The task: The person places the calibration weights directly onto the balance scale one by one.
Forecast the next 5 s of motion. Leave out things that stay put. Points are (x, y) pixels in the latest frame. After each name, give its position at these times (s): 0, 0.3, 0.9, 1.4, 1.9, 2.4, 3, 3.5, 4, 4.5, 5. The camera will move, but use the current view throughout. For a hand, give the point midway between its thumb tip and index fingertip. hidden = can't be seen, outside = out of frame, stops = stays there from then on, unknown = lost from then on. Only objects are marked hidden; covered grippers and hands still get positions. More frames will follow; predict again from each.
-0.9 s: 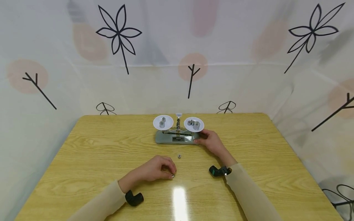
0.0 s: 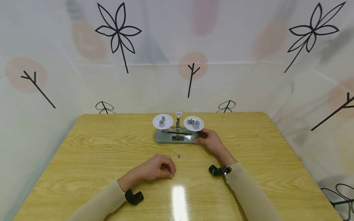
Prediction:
small metal calibration weight: (173, 174) (174, 173) (172, 164) (166, 144) (159, 126) (160, 123) stops
left hand: (178, 177) (178, 174) (177, 164) (171, 145) (164, 127) (163, 124) (166, 124) (165, 124) (165, 133) (178, 153) (185, 157)

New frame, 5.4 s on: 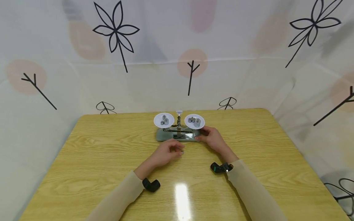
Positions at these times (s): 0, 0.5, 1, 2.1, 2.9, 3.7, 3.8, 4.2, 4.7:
small metal calibration weight: (182, 153) (182, 155) (181, 157) (180, 154) (164, 143) (155, 131) (155, 129) (158, 125) (160, 123)
left hand: (188, 152) (187, 156) (187, 158) (185, 155) (169, 143) (161, 132) (160, 130) (162, 126) (164, 123)

